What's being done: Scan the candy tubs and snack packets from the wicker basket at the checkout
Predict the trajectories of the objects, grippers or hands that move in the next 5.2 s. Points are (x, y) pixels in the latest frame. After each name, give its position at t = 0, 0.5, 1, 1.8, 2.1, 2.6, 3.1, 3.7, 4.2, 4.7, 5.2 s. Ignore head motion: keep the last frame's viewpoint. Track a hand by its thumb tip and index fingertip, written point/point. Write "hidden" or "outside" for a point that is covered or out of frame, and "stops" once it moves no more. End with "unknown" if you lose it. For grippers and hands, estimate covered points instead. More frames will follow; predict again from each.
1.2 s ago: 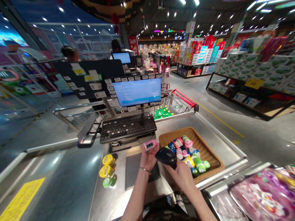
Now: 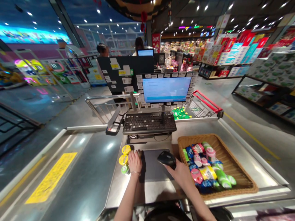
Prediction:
black handheld barcode scanner: (167, 159) (204, 158) (228, 165) (219, 160) (197, 159) (187, 159) (181, 158) (169, 161) (203, 160) (237, 168) (237, 165)
small pink candy bottle: (142, 154) (135, 157) stops
wide pink candy tub: (196, 176) (196, 176) (194, 165) (189, 148) (176, 148) (167, 149) (152, 159) (142, 164) (134, 168) stops
small pink candy bottle: (211, 153) (211, 153) (211, 153) (211, 153) (211, 153) (211, 153) (211, 153) (211, 153) (211, 153) (211, 153) (207, 145)
left hand: (140, 158)/(138, 151) (192, 154)/(191, 149) unknown
right hand: (168, 164)/(171, 161) (203, 162)/(206, 164) (229, 173)/(230, 171) (219, 168)/(219, 170) (199, 168)/(200, 169) (190, 167)/(191, 167) (184, 164)/(191, 149) (172, 166)/(177, 151) (203, 164)/(203, 169) (238, 174)/(237, 180) (237, 170)/(236, 176)

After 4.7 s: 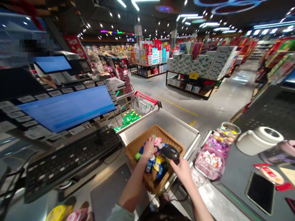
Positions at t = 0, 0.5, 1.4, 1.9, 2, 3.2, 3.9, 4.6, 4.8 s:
black handheld barcode scanner: (170, 153) (169, 151) (121, 187) (119, 190) (118, 190) (122, 194) (167, 157) (166, 152) (164, 153)
small pink candy bottle: (158, 142) (153, 143) (101, 190) (97, 196) (97, 198) outside stops
yellow candy tub: (159, 163) (159, 163) (159, 163) (159, 163) (159, 163) (159, 163) hidden hidden (148, 150)
left hand: (155, 148)/(157, 139) (152, 148)/(151, 142) (103, 196)/(95, 193) (98, 202)/(90, 199) (99, 205)/(92, 199) (103, 210)/(104, 203) (160, 157)/(160, 153) unknown
right hand: (170, 158)/(173, 162) (169, 156)/(172, 160) (125, 194)/(130, 189) (121, 198)/(124, 182) (121, 197)/(123, 176) (125, 199)/(128, 177) (168, 163)/(170, 162) (167, 158)/(169, 159) (163, 158)/(165, 160)

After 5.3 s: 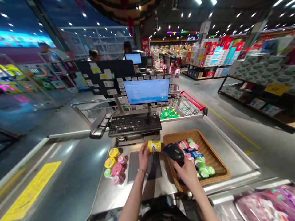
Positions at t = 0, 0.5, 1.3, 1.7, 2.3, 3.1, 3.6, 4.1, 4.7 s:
black handheld barcode scanner: (174, 153) (161, 156) (159, 162) (159, 161) (155, 157) (151, 159) (174, 152) (198, 153) (206, 151)
yellow candy tub: (154, 147) (142, 155) (141, 152) (141, 152) (135, 158) (123, 166) stops
wide pink candy tub: (183, 145) (183, 145) (183, 145) (183, 145) (183, 145) (183, 145) (183, 145) (182, 142) (181, 137)
left hand: (148, 147)/(148, 142) (140, 148)/(140, 148) (135, 147)/(140, 143) (134, 147)/(140, 143) (138, 156)/(132, 149) (122, 170)/(121, 160) (161, 146)/(161, 138) unknown
right hand: (174, 159)/(175, 160) (162, 163)/(164, 162) (162, 169)/(162, 166) (162, 169)/(162, 166) (156, 162)/(158, 158) (152, 165)/(154, 161) (173, 156)/(176, 151) (197, 157)/(200, 152) (205, 156)/(206, 151)

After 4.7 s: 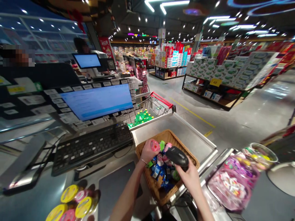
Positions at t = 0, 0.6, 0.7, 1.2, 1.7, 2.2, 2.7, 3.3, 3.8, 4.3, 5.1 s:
black handheld barcode scanner: (177, 157) (153, 174) (150, 176) (140, 186) (141, 185) (138, 184) (116, 202) (119, 200) (156, 170) (181, 162) (163, 174)
wide pink candy tub: (154, 147) (129, 170) (127, 173) (124, 182) (121, 185) (118, 185) outside outside outside stops
small pink candy bottle: hidden hidden hidden (156, 169) (156, 169) (156, 169) (156, 169) (156, 169) hidden hidden (142, 166)
left hand: (159, 150)/(155, 142) (129, 178)/(124, 170) (125, 181)/(122, 174) (120, 193)/(118, 184) (118, 197)/(115, 187) (114, 201)/(114, 191) outside outside (140, 175)/(140, 168) (167, 167)/(165, 155) (145, 171)/(140, 158)
right hand: (176, 164)/(178, 156) (154, 183)/(155, 172) (151, 186)/(153, 174) (143, 196)/(144, 183) (141, 195)/(144, 184) (139, 195)/(141, 183) (115, 211)/(120, 202) (117, 209)/(122, 199) (152, 178)/(155, 185) (179, 167)/(178, 169) (166, 182)/(167, 179)

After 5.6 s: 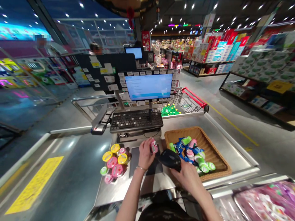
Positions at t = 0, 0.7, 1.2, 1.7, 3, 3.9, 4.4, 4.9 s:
black handheld barcode scanner: (170, 160) (158, 158) (148, 162) (154, 160) (200, 151) (173, 155) (165, 156) (155, 154)
small pink candy bottle: (153, 147) (139, 152) (127, 171) hidden (124, 165) stops
small green candy bottle: (172, 147) (172, 147) (172, 147) (172, 147) hidden (154, 141) (148, 144) (133, 158)
left hand: (153, 152)/(153, 140) (142, 155)/(136, 146) (127, 174)/(129, 166) (126, 168)/(127, 163) (176, 151)/(177, 142) (153, 148)/(152, 136) (147, 149)/(145, 138) (136, 159)/(132, 154)
right hand: (175, 168)/(173, 161) (159, 164)/(160, 159) (148, 167)/(150, 162) (154, 165)/(156, 161) (199, 154)/(198, 155) (175, 161)/(176, 160) (166, 162)/(168, 160) (154, 159)/(156, 158)

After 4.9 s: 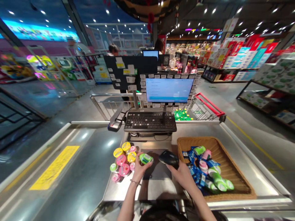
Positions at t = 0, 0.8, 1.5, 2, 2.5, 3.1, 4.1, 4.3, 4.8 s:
black handheld barcode scanner: (169, 158) (159, 165) (214, 161) (224, 164) (218, 164) (202, 160) (165, 159) (158, 159) (165, 156)
small green candy bottle: (146, 159) (138, 168) (131, 175) (131, 175) (131, 175) (131, 175) (131, 175) (131, 175) hidden
blue snack packet: hidden hidden hidden hidden (198, 145) (184, 144) (133, 152) (127, 157) (123, 158)
left hand: (149, 161)/(144, 154) (134, 180)/(136, 174) (191, 155)/(190, 153) (199, 166)/(196, 161) (194, 143)/(191, 147) (179, 141)/(178, 145) (129, 152)/(129, 153) (122, 156)/(121, 158) (138, 150)/(137, 146)
right hand: (169, 164)/(169, 163) (158, 170)/(160, 168) (211, 164)/(210, 169) (223, 166)/(220, 169) (217, 168)/(218, 173) (202, 167)/(204, 169) unknown

